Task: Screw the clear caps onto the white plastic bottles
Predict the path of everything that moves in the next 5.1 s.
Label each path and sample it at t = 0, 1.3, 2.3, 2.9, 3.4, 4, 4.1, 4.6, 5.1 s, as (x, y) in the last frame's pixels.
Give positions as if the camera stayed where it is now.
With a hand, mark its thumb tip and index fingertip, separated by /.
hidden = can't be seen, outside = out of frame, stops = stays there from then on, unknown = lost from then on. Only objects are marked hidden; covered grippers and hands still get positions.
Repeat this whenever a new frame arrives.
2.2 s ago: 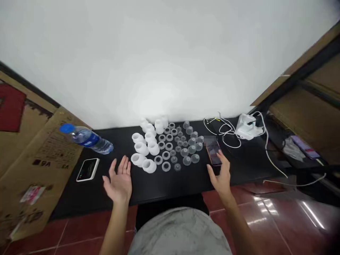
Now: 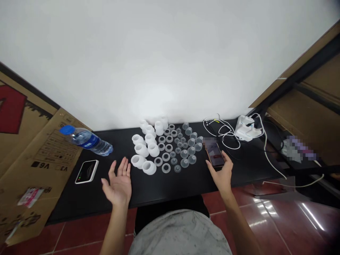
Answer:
clear silicone nipple: (177, 169) (177, 169) (177, 169) (176, 168) (173, 172) stops
left hand: (100, 178)/(116, 161) (100, 181)/(121, 161) (165, 178)/(166, 167) (165, 176)/(165, 169) (166, 176)/(164, 168) (167, 175)/(168, 169) stops
right hand: (208, 161)/(223, 151) (198, 160)/(200, 151) (188, 173)/(188, 167) (179, 168)/(178, 167) (174, 174)/(174, 171) (171, 177)/(171, 169) (171, 177)/(171, 169) (175, 176)/(174, 170) (172, 173)/(172, 173)

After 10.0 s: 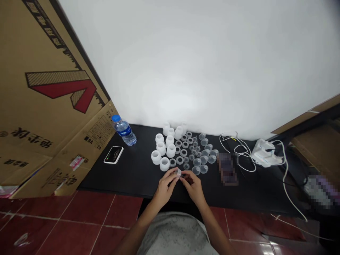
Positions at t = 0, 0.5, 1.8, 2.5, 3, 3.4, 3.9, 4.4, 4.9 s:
white plastic bottle: (165, 164) (165, 164) (164, 168) (167, 171) (167, 171) (167, 172) (169, 174) (168, 173) (170, 176)
clear silicone nipple: (180, 176) (184, 175) (185, 171) (184, 173) (183, 174) (183, 174) (184, 177) (184, 176) (186, 178)
left hand: (177, 178)/(181, 175) (158, 174)/(156, 168) (162, 174)/(156, 166) (164, 174)/(159, 162) (165, 175)/(160, 163) (165, 175)/(161, 164) (167, 178)/(163, 166) (167, 178)/(162, 166) (169, 179)/(165, 168)
right hand: (181, 178)/(181, 174) (186, 174)/(186, 181) (188, 174)/(186, 175) (186, 176)/(185, 174) (186, 176)/(184, 174) (186, 175)/(184, 174) (189, 173)/(189, 186) (187, 175)/(187, 182) (180, 183)/(180, 172)

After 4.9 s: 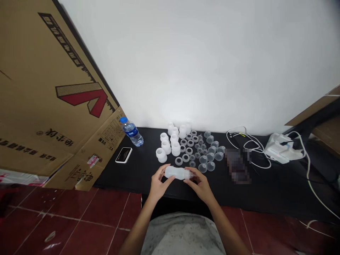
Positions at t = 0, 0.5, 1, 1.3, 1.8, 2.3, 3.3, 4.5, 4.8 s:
white plastic bottle: (176, 173) (177, 174) (174, 175) (169, 170) (170, 170) (170, 170) (175, 170) stops
translucent screw ring: (187, 174) (189, 174) (187, 176) (181, 169) (182, 170) (181, 170) (186, 171) (185, 173) (186, 174)
clear silicone nipple: (191, 175) (193, 175) (191, 176) (185, 168) (186, 170) (185, 170) (190, 171) (189, 174) (190, 174)
clear dome cap: (202, 168) (202, 168) (202, 168) (202, 167) (193, 174) (193, 174) (193, 171) (191, 174) (191, 175)
left hand: (174, 175)/(170, 166) (174, 178)/(170, 167) (171, 176)/(171, 169) (166, 171)/(165, 164) (167, 171)/(166, 164) (166, 170)/(163, 165) (170, 173)/(167, 165) stops
right hand: (185, 180)/(185, 169) (187, 177)/(186, 171) (185, 179)/(184, 171) (197, 172)/(199, 164) (192, 173)/(195, 173) (198, 171)/(198, 172) (198, 171)/(197, 170) (195, 176)/(195, 176) (194, 176)/(194, 178)

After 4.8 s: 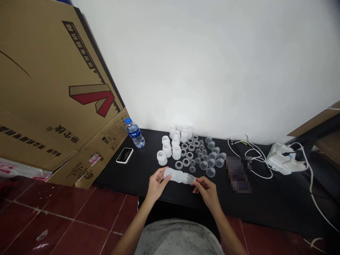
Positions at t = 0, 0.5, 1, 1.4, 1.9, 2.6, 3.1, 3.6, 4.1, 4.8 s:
white plastic bottle: (174, 175) (176, 177) (178, 177) (178, 178) (180, 182) (179, 181) (163, 174) (150, 168) stops
translucent screw ring: (185, 178) (188, 178) (189, 177) (190, 178) (191, 180) (179, 179) (161, 170) (148, 165) stops
clear silicone nipple: (190, 179) (192, 179) (193, 177) (194, 178) (195, 179) (179, 176) hidden hidden hidden hidden
clear dome cap: (191, 180) (194, 180) (195, 177) (195, 178) (197, 179) (179, 177) (160, 169) (147, 163) stops
clear silicone nipple: (192, 169) (192, 169) (192, 169) (192, 169) (192, 169) (192, 169) (192, 169) (192, 169) (192, 169) (191, 176)
left hand: (170, 175)/(169, 169) (173, 179)/(170, 170) (175, 183)/(172, 171) (176, 184)/(173, 173) (178, 187)/(176, 178) (181, 187)/(178, 180) (166, 178)/(162, 175) (156, 174)/(146, 166) (176, 177)/(179, 167) (177, 175)/(177, 173)
right hand: (194, 181)/(194, 183) (196, 181)/(197, 183) (198, 179)/(196, 174) (198, 179)/(198, 180) (199, 179)/(198, 179) (190, 187)/(185, 184) (189, 183)/(186, 182) (190, 182)/(187, 181) (192, 178)/(189, 168) (192, 179)/(190, 175)

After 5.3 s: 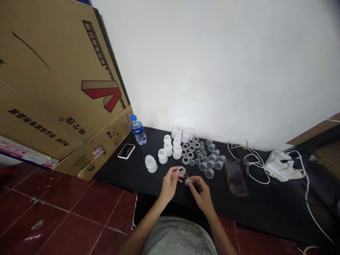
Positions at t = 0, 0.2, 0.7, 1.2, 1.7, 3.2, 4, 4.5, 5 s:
translucent screw ring: (182, 171) (183, 174) (186, 173) (189, 177) (190, 180) (184, 174) stops
clear silicone nipple: (188, 181) (187, 179) (188, 175) (190, 177) (189, 175) (185, 174) stops
left hand: (178, 171)/(180, 169) (181, 175)/(183, 172) (183, 178)/(187, 173) (185, 181)/(190, 176) (186, 184)/(192, 177) (182, 176)/(184, 177) (182, 176)/(187, 178) (182, 176)/(184, 177) (165, 159)/(165, 151)
right hand: (189, 183)/(189, 180) (188, 178)/(188, 179) (188, 175)/(191, 176) (189, 178)/(188, 176) (190, 177)/(190, 180) (184, 180)/(185, 173) (186, 179)/(186, 174) (186, 179)/(186, 176) (189, 177)/(188, 176)

